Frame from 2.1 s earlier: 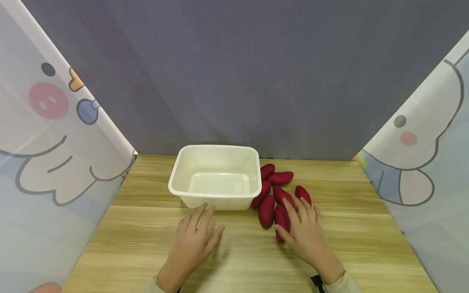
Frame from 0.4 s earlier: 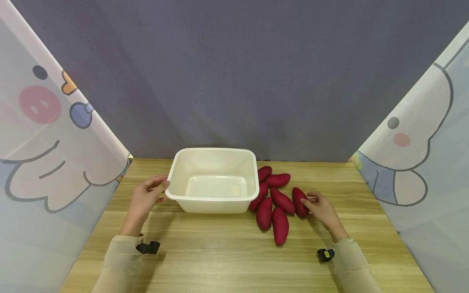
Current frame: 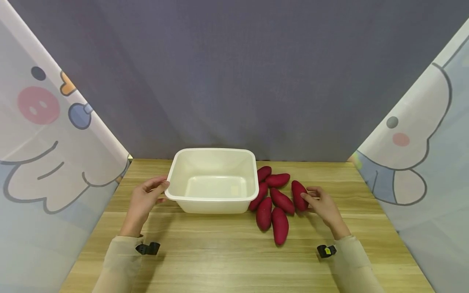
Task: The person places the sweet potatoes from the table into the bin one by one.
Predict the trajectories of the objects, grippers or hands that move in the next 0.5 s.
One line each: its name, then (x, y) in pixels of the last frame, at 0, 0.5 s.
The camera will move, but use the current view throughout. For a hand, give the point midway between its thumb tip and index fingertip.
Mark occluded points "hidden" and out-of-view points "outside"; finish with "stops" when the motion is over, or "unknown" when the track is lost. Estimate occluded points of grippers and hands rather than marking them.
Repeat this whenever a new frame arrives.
red sweet potato: (300, 196) (282, 167)
right hand: (307, 193) (288, 163)

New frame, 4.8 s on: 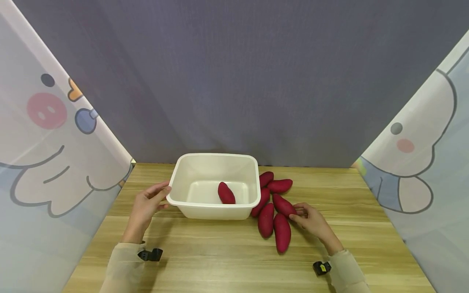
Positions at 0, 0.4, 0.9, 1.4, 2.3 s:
red sweet potato: (285, 207) (285, 207) (288, 205) (288, 192) (251, 155)
right hand: (293, 215) (295, 214) (300, 211) (301, 197) (261, 156)

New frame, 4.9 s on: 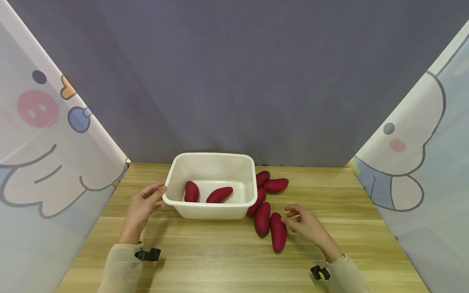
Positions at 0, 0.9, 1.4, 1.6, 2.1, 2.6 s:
red sweet potato: (278, 232) (278, 232) (282, 227) (282, 219) (273, 185) (242, 157)
right hand: (284, 218) (282, 225) (286, 220) (287, 214) (278, 178) (245, 149)

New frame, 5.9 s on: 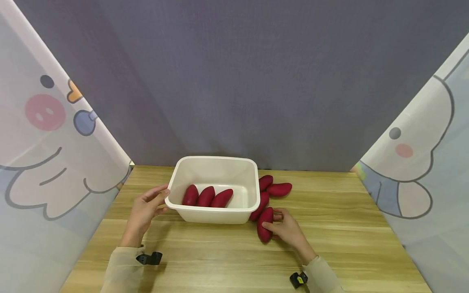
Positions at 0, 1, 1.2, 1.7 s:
red sweet potato: (265, 225) (275, 203) (274, 190) (245, 159)
right hand: (268, 221) (281, 200) (280, 187) (248, 154)

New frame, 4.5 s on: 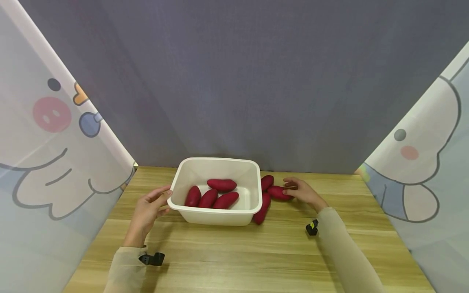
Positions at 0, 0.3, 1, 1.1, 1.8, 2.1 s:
red sweet potato: (280, 193) (280, 193) (284, 193) (283, 190) (256, 158) (232, 151)
right hand: (285, 188) (287, 193) (290, 195) (291, 192) (263, 158) (237, 151)

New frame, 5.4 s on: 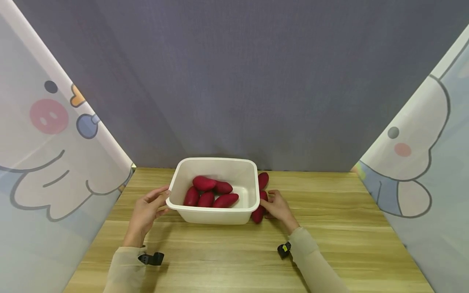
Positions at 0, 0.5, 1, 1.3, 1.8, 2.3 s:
red sweet potato: (260, 207) (262, 207) (268, 200) (271, 192) (268, 172) (237, 157)
right hand: (264, 199) (266, 199) (274, 191) (278, 183) (275, 162) (240, 147)

